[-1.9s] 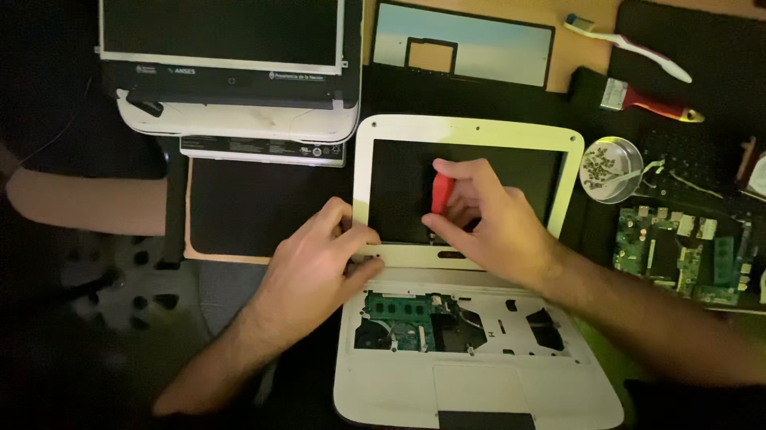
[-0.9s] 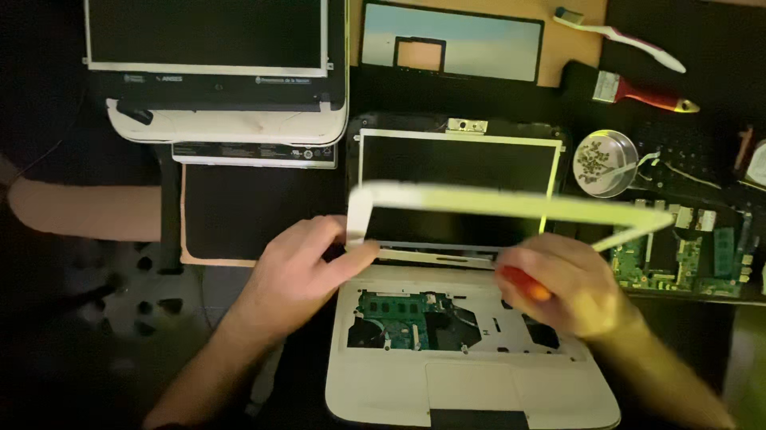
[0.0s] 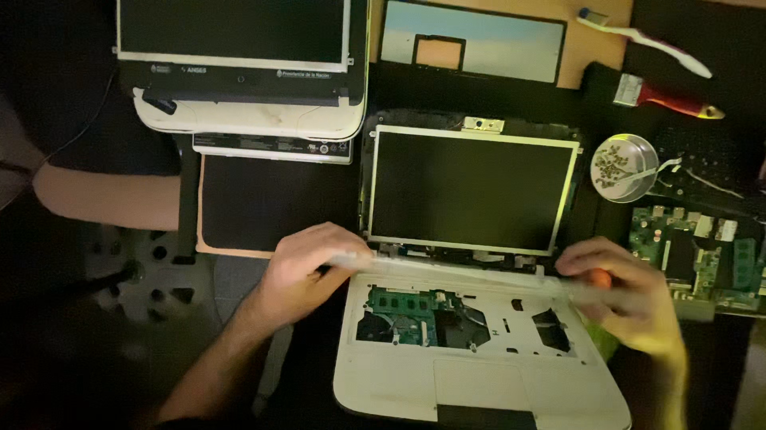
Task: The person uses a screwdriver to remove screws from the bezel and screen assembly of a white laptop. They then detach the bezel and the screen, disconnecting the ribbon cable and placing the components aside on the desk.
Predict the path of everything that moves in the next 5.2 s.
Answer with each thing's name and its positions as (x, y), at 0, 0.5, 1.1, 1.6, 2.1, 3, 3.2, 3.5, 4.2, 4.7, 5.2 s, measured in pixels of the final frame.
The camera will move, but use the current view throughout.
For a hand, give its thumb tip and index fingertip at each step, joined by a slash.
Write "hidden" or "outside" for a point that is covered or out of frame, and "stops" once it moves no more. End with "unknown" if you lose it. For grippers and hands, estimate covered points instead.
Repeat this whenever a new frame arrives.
red-orange screwdriver: (598, 279) (602, 261) (650, 236) (635, 42) (631, 181) (580, 266) (570, 269) (566, 264) (614, 275) (593, 287) (583, 288)
white screen bezel: (491, 282) (489, 187) (546, 141) outside (490, 20) stops
white laptop with keyboard removed: (463, 276) (463, 276) (463, 276) (463, 276) (472, 273) (460, 297) (456, 302) (456, 296) (460, 290) stops
left hand: (364, 263)/(369, 257) (379, 235)/(365, 183) (394, 261)/(373, 169) (393, 264)/(376, 164) (397, 265)/(380, 159) (364, 259)/(365, 196) (364, 272)/(363, 207) (365, 267)/(364, 208) (376, 228)/(376, 200) (382, 207)/(385, 193) (379, 208)/(385, 194)
right hand: (577, 305)/(563, 279) (559, 262)/(571, 256) (610, 244)/(617, 223) (593, 50)/(598, 39) (581, 174)/(611, 173) (550, 263)/(571, 263) (542, 269)/(561, 269) (538, 267)/(562, 261) (607, 280)/(606, 243) (585, 289)/(602, 264) (571, 296)/(579, 270)

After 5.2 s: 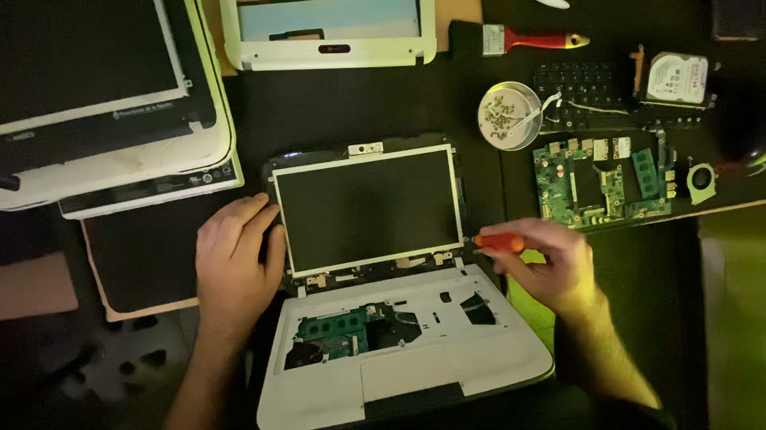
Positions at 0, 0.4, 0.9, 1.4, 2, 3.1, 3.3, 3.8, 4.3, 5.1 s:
red-orange screwdriver: (496, 242) (489, 245) (499, 241) (498, 236) (497, 232) (514, 226) (536, 195) (576, 120) (581, 116) (248, 149)
right hand: (489, 253)/(488, 227) (506, 257)/(493, 244) (516, 246)/(496, 222) (531, 230)/(498, 231) (518, 229)/(501, 220) (566, 217)/(524, 211) (585, 189)/(555, 175) (542, 126)/(570, 115) (556, 116)/(585, 93) (245, 178)/(224, 127)

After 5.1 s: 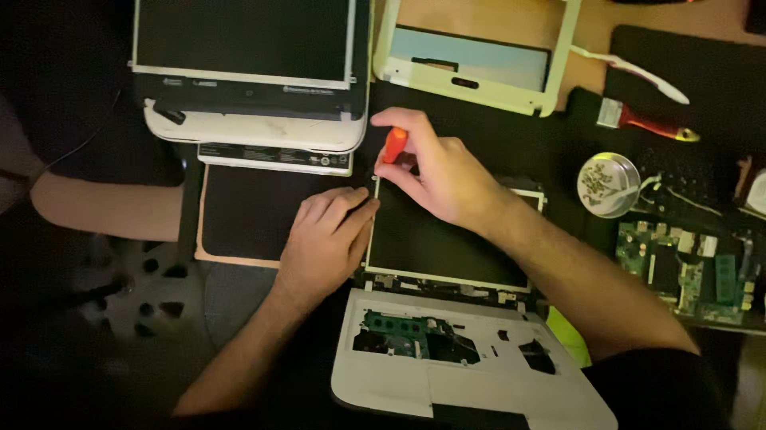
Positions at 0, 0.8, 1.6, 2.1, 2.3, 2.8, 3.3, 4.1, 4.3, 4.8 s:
red-orange screwdriver: (391, 148) (388, 151) (388, 155) (386, 155) (385, 161) (375, 154) stops
right hand: (377, 171)/(382, 125) (379, 165)/(380, 134) (376, 170)/(382, 140) (374, 171)/(379, 142) (374, 172)/(373, 149) (379, 160)/(364, 129) (372, 159)/(366, 135) (373, 150)/(361, 142) (374, 156)/(363, 131) (383, 137)/(356, 129)

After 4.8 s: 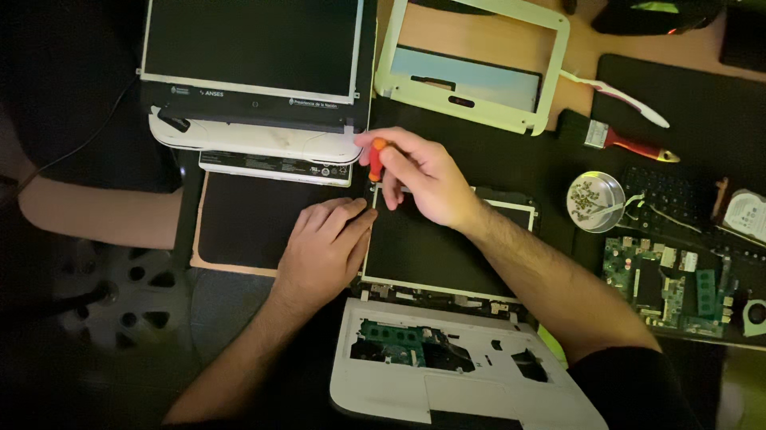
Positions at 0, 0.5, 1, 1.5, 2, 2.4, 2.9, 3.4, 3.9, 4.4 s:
red-orange screwdriver: (376, 162) (386, 156) (385, 160) (385, 162) (384, 161) (382, 163) (386, 163) (389, 162) (391, 160) (568, 180)
right hand: (386, 151)/(360, 142) (396, 148)/(373, 132) (392, 154)/(376, 144) (391, 154)/(377, 145) (383, 165)/(368, 137) (386, 166)/(367, 135) (388, 159)/(386, 145) (393, 155)/(390, 143) (398, 152)/(393, 139) (533, 198)/(551, 161)

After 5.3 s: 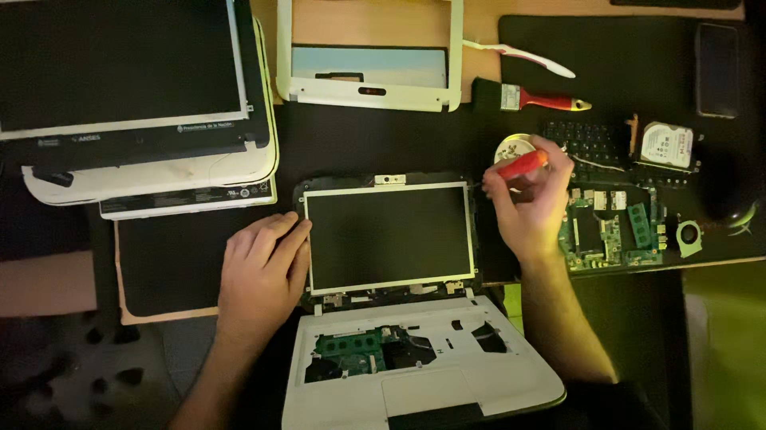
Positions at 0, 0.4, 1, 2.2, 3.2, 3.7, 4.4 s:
red-orange screwdriver: (515, 168) (510, 167) (497, 171) (500, 166) (528, 159) (567, 152) (318, 272)
left hand: (305, 240)/(312, 223) (305, 240)/(311, 223) (306, 240)/(310, 224) (305, 242)/(310, 224) (303, 241)/(309, 223) (302, 239)/(306, 224) (291, 250)/(299, 232)
right hand: (491, 173)/(536, 141) (486, 173)/(530, 142) (490, 178)/(498, 147) (532, 150)/(500, 145) (549, 150)/(535, 131) (547, 156)/(555, 150) (313, 292)/(303, 270)

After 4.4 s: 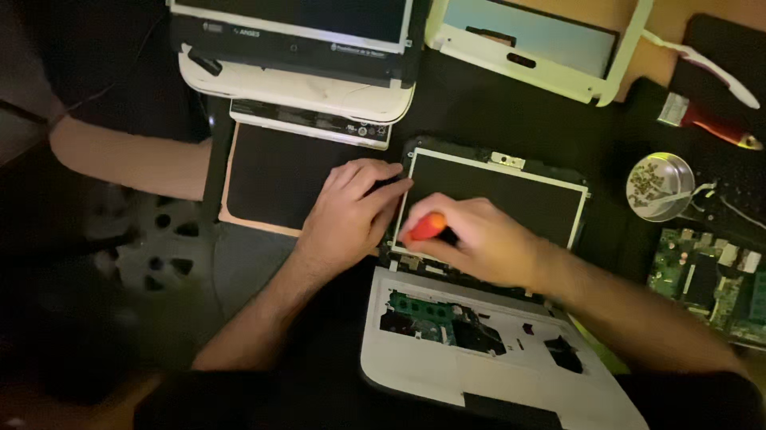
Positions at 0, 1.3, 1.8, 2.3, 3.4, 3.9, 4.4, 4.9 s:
red-orange screwdriver: (423, 229) hidden (386, 243) (386, 248) (384, 237) (392, 242) (388, 236) (390, 230)
left hand: (393, 199)/(409, 184) (404, 208)/(409, 182) (415, 227)/(404, 190) (414, 221)/(406, 187) (414, 225)/(406, 187) (411, 223)/(407, 189) (411, 219)/(410, 187) (406, 209)/(406, 189)
right hand: (411, 247)/(409, 222) (381, 261)/(361, 247) (382, 260)/(368, 245) (382, 258)/(369, 235) (384, 230)/(365, 233) (383, 258)/(375, 233) (394, 224)/(366, 233) (389, 221)/(368, 227)

